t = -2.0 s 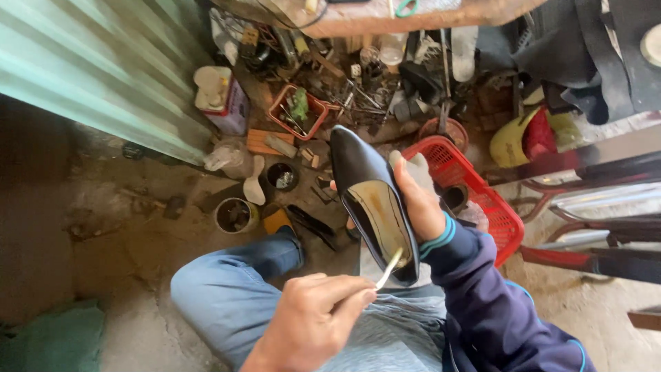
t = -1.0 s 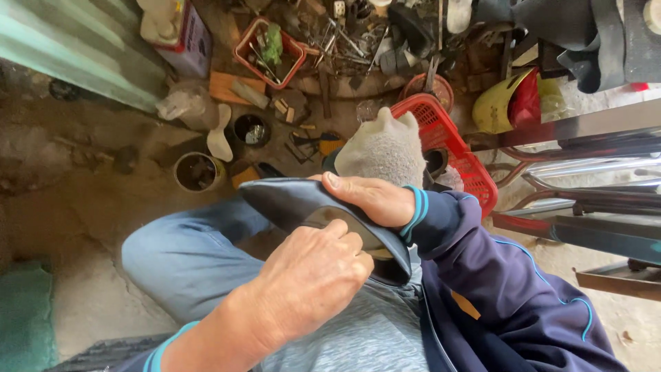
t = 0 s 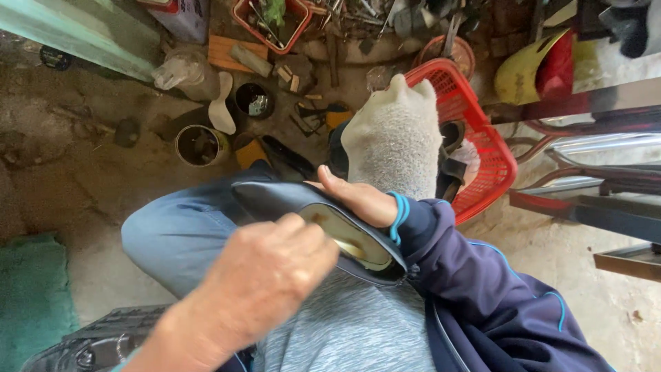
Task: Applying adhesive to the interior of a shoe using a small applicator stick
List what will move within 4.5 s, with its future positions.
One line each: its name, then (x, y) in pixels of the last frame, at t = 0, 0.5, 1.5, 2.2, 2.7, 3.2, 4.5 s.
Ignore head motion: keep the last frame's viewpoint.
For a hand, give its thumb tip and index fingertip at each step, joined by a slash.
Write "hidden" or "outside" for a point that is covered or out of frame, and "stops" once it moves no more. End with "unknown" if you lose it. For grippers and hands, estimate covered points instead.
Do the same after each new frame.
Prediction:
black pointed-toe shoe: (325, 225) (316, 199) (326, 179) (329, 178) (332, 185) (333, 184) (326, 189)
white toothbrush glue applicator: (346, 247) (357, 210) (319, 184) (285, 228) (316, 174) (317, 195) (352, 197)
left hand: (313, 254)/(311, 268) (336, 211)/(332, 220) (302, 207)/(305, 201) (243, 274)/(252, 257) (318, 204)/(311, 190) (301, 224)/(308, 216) (344, 219)/(346, 199)
right hand: (319, 172)/(289, 194) (335, 158)/(317, 158) (359, 150)/(311, 162) (367, 145)/(300, 157) (366, 165)/(318, 154) (366, 159)/(324, 151) (359, 160)/(327, 164)

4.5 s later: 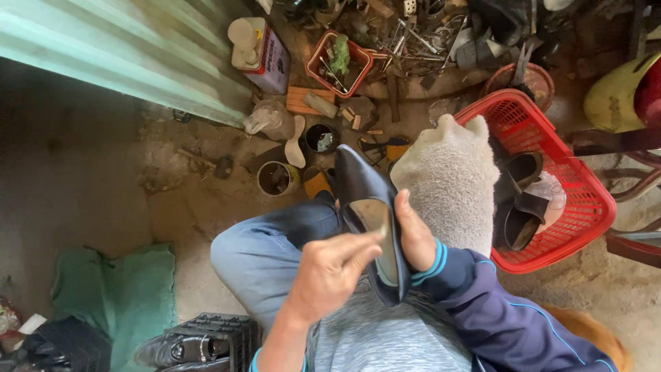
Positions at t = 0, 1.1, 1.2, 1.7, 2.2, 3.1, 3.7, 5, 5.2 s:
black pointed-toe shoe: (370, 219) (378, 209) (382, 205) (382, 201) (384, 211) (385, 209) (392, 215) (402, 194) (397, 198)
white toothbrush glue applicator: (382, 229) (364, 225) (357, 243) (359, 196) (369, 227) (380, 225) (379, 212) (391, 216) (374, 183)
left hand: (374, 249)/(377, 231) (339, 241)/(352, 237) (328, 251)/(344, 249) (353, 222)/(355, 210) (342, 238)/(359, 234) (359, 244)/(369, 239) (373, 239)/(372, 220) (390, 253)/(391, 242) (374, 203)/(374, 188)
right hand: (400, 194)/(373, 195) (406, 169)/(351, 203) (407, 166)/(355, 193) (409, 175)/(361, 172) (412, 171)/(356, 182) (421, 175)/(356, 188) (438, 180)/(370, 203) (450, 162)/(368, 173) (445, 169)/(375, 174)

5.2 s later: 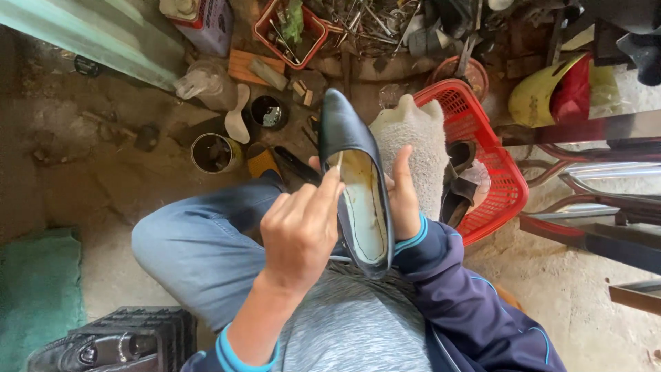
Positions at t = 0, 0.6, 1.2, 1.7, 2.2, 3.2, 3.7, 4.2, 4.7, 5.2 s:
black pointed-toe shoe: (356, 183) (359, 179) (369, 152) (369, 160) (357, 184) (339, 232) (345, 247) (349, 256) (357, 243) (343, 219)
white toothbrush glue applicator: (339, 165) (379, 219) (372, 178) (358, 182) (265, 170) (264, 220) (321, 238) (345, 226) (356, 213) (336, 202)
left hand: (338, 187)/(339, 171) (374, 246)/(362, 254) (374, 208)/(372, 193) (362, 209)/(359, 207) (244, 211)/(261, 200) (276, 261)/(251, 229) (300, 276)/(301, 260) (338, 253)/(337, 239) (341, 243)/(348, 233) (328, 234)/(330, 217)
right hand: (407, 154)/(334, 156) (400, 143)/(337, 173) (413, 146)/(339, 141) (401, 160)/(353, 150) (412, 142)/(326, 162) (377, 164)/(302, 193) (357, 173)/(298, 185) (355, 170)/(315, 200) (374, 163)/(323, 193) (371, 173)/(340, 186)

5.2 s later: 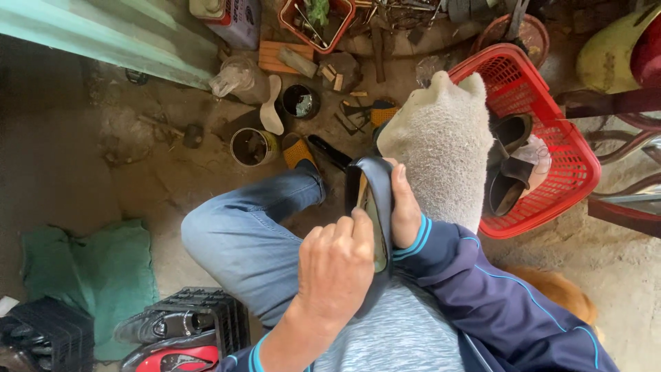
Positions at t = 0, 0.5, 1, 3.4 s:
black pointed-toe shoe: (372, 212) (378, 245) (355, 252) hidden
white toothbrush glue applicator: (362, 196) (358, 261) (298, 255) hidden
left hand: (354, 229)/(356, 212) (338, 287)/(342, 278) (268, 289)/(271, 277) unknown
right hand: (401, 162)/(368, 176) (390, 159)/(339, 200) (358, 163)/(320, 212) outside

